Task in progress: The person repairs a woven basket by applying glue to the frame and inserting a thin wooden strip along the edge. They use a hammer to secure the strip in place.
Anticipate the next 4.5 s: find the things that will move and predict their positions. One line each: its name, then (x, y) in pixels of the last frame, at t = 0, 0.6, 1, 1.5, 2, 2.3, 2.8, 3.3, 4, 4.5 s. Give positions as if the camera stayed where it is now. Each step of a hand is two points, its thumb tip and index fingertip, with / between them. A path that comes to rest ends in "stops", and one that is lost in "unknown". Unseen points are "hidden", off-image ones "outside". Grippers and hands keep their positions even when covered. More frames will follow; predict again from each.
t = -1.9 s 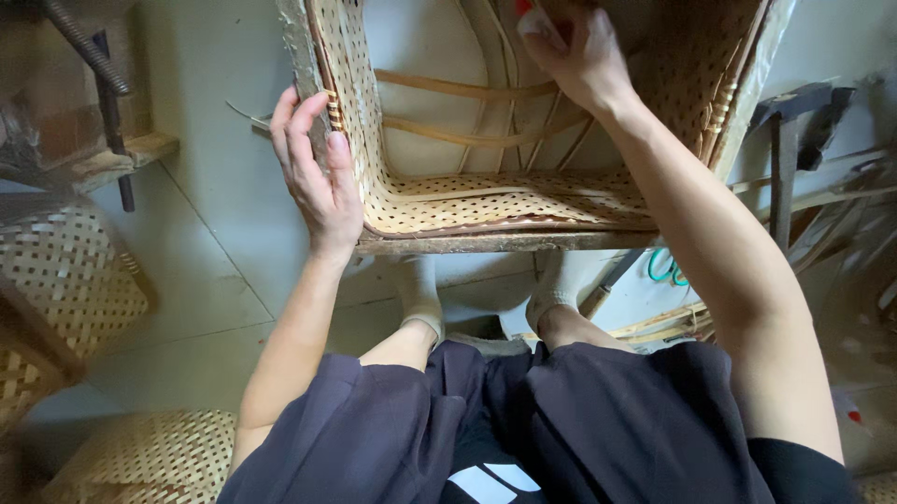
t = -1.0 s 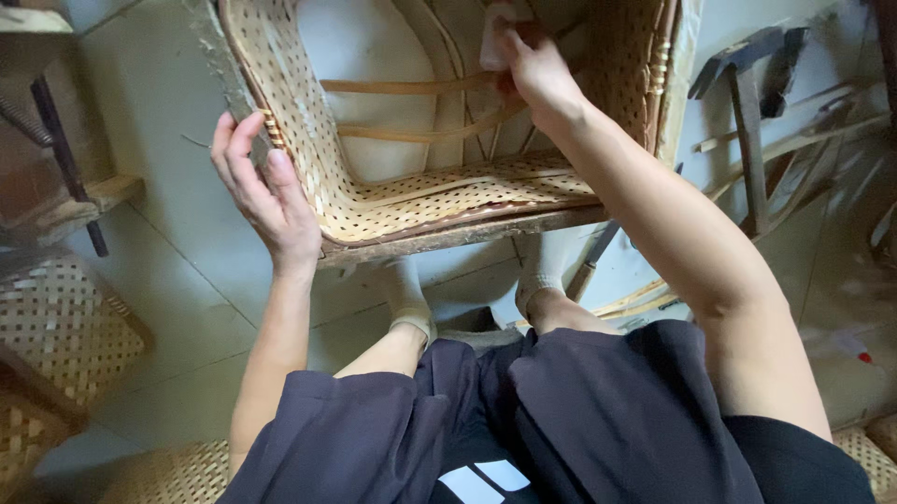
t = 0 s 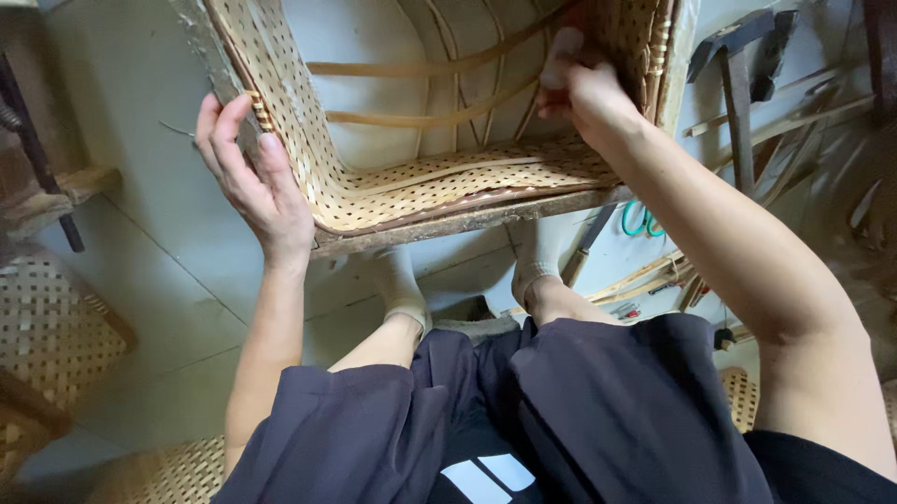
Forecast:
small glue bottle with red cap: (559, 62) (559, 64) (506, 53) hidden hidden hidden (588, 34) (752, 77) (825, 98) (835, 203)
left hand: (266, 136)/(244, 102) (268, 135)/(244, 102) (269, 135)/(244, 102) (270, 136)/(244, 108) (271, 137)/(244, 111) (279, 130)/(248, 101) outside outside (581, 404)/(534, 404) (376, 412)/(360, 409)
right hand: (557, 61)/(553, 60) (557, 60)/(548, 65) (519, 70)/(502, 45) (526, 81)/(499, 62) (537, 84)/(502, 68) (544, 78)/(508, 60) (593, 71)/(577, 3) (731, 100)/(760, 40) (804, 109)/(846, 83) (806, 206)/(848, 191)

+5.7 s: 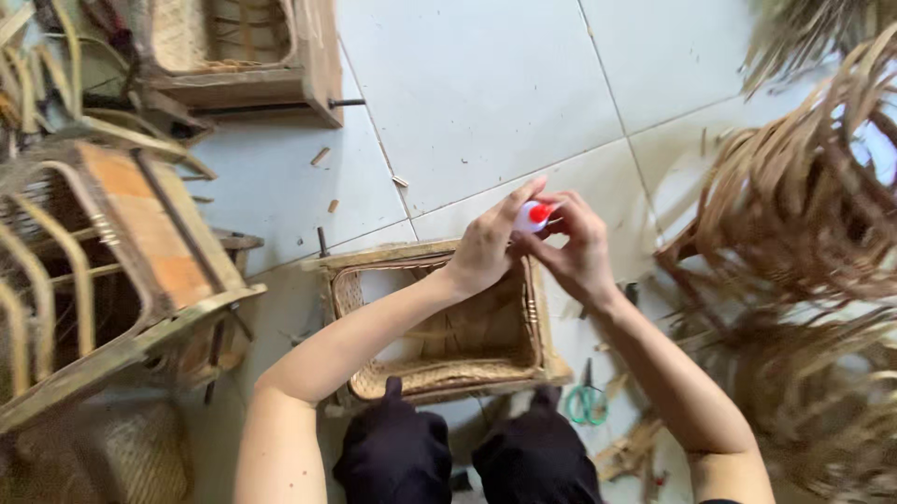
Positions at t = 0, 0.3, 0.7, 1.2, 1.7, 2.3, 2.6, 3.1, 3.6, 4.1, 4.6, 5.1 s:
small glue bottle with red cap: (533, 216) (585, 331) outside hidden hidden hidden hidden hidden outside (151, 111) (225, 114) (242, 131)
woven basket in dark wooden mold frame: (235, 39) (235, 39) (235, 39) (235, 39) (235, 39) (235, 39) (235, 39) (235, 39) (235, 39) (270, 28) (354, 44) (356, 37)
left hand: (525, 239)/(534, 179) (562, 343)/(588, 273) outside unknown
right hand: (516, 235)/(530, 201) (587, 361)/(591, 301) outside unknown

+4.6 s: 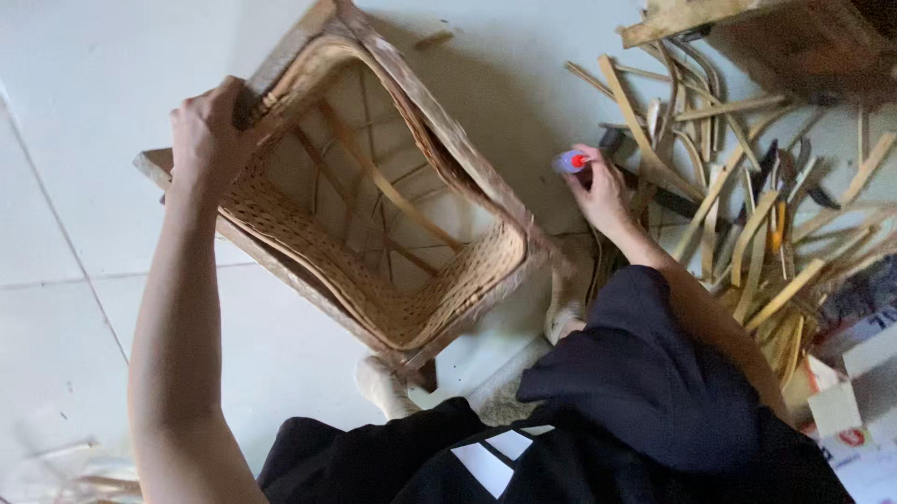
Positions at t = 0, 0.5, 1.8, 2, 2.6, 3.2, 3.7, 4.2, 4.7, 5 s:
small glue bottle with red cap: (570, 162) (557, 137) stops
woven basket in dark wooden mold frame: (367, 196) (359, 193) (338, 215) (356, 228) (365, 236) (373, 224) (378, 232) (374, 235) (394, 224) (388, 220)
knife with long wooden handle: hidden outside outside outside (801, 313) outside (359, 203) (292, 191) (189, 232) (137, 312)
left hand: (277, 117)/(249, 101) (487, 309)/(482, 263) (419, 340)/(425, 310) (450, 340)/(450, 318) (315, 212)/(315, 195) (307, 127)/(304, 122) (307, 125)/(302, 126) (306, 133)/(298, 130) (232, 213)/(195, 224) (234, 216)/(214, 223)
right hand: (572, 170)/(582, 145) (570, 158)/(584, 129) (717, 252)/(712, 248) (741, 219)/(746, 209) (714, 188)/(730, 188) (528, 158)/(523, 146) (374, 65)/(388, 48) (361, 72)/(361, 43) (250, 150)/(256, 129) (235, 162)/(235, 138)

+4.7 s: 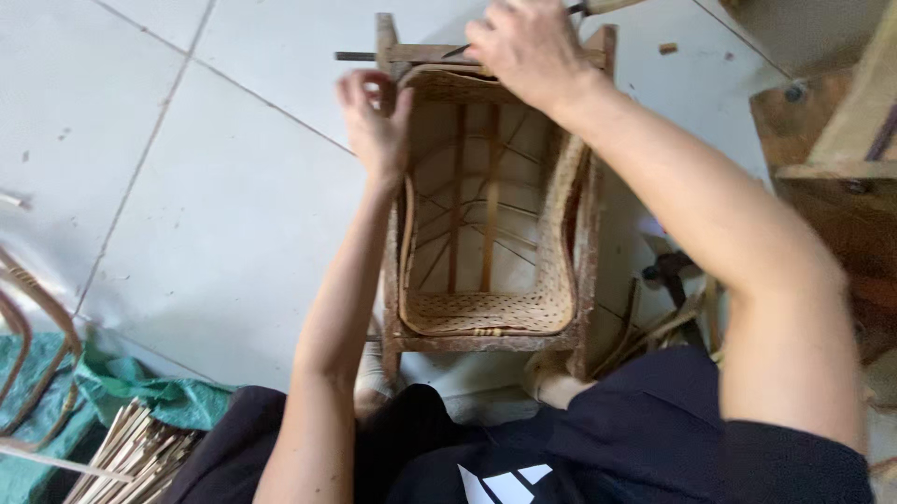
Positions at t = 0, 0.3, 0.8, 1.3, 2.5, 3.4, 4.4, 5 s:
woven basket in dark wooden mold frame: (491, 203) (490, 195) (492, 201) (495, 205) (502, 217) (486, 212) (493, 225) (490, 232)
knife with long wooden handle: (568, 11) (407, 56) (409, 25) (372, 61) hidden outside outside outside
left hand: (404, 88)/(372, 71) (407, 90)/(391, 82) (407, 92)/(388, 79) (410, 95)/(377, 67) (437, 108)/(417, 91) (543, 320)/(550, 316) (510, 338)/(529, 322) (484, 320)/(502, 300)
right hand: (471, 50)/(492, 39) (439, 54)/(460, 37) (441, 55)/(456, 39) (414, 50)/(424, 43) (531, 155)/(551, 145) (583, 326)/(578, 343) (563, 349)/(551, 315) (563, 364)/(549, 321)

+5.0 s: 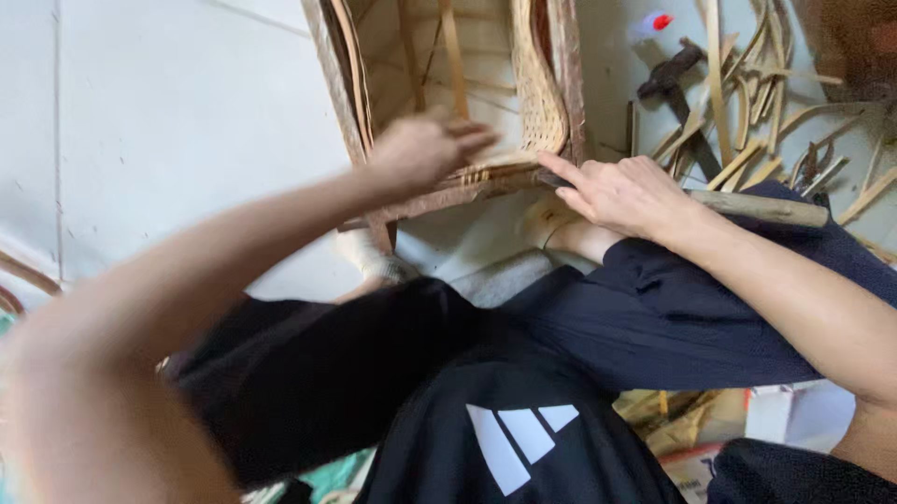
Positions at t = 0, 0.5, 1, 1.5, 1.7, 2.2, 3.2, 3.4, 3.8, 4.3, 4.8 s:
woven basket in dark wooden mold frame: (455, 63) (450, 78) (448, 84) (454, 81) (454, 81) (457, 77) (462, 51) stops
knife with long wooden handle: (694, 200) (426, 201) (432, 208) (432, 216) (425, 214) (441, 65) (305, 118) (316, 114) (350, 84) (345, 106) (350, 89)
left hand: (472, 170)/(487, 145) (388, 236)/(408, 185) (399, 224)/(403, 188) (393, 226)/(401, 188) (400, 227)/(402, 203) (396, 187)/(320, 125) (403, 194)/(389, 167) (398, 193)/(373, 154) (403, 192)/(353, 140) stops
right hand: (567, 199)/(544, 157) (433, 214)/(422, 184) (433, 222)/(421, 187) (430, 230)/(417, 183) (429, 230)/(415, 187) (391, 161)/(389, 152) (374, 169)/(375, 150) (368, 165)/(375, 141) (371, 159)/(372, 138) (372, 168)/(383, 139) (375, 162)/(379, 144)

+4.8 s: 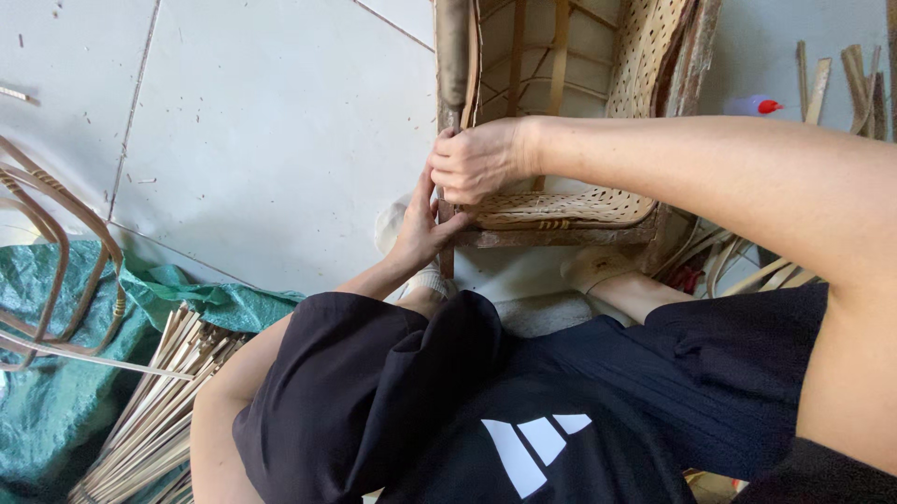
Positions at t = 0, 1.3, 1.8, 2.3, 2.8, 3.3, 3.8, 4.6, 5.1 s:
woven basket in dark wooden mold frame: (568, 91) (557, 119) (559, 124) (559, 121) (560, 122) (559, 118) (562, 117) (567, 99) (566, 103)
knife with long wooden handle: (451, 105) (500, 238) (498, 232) (492, 240) (489, 242) (490, 241) (652, 233) (450, 105) (426, 104)
left hand: (470, 215)/(435, 151) (463, 233)/(475, 208) (466, 248)/(479, 215) (469, 251)/(479, 212) (466, 251)/(478, 210) (468, 251)/(483, 209) (470, 216)/(430, 137) (476, 211)/(448, 154) (474, 214)/(444, 152)
right hand: (457, 181)/(466, 165) (510, 249)/(500, 203) (500, 240)/(493, 212) (498, 256)/(495, 211) (495, 260)/(492, 215) (494, 263)/(494, 217) (519, 211)/(518, 202) (462, 179)/(473, 157) (452, 177)/(453, 152)

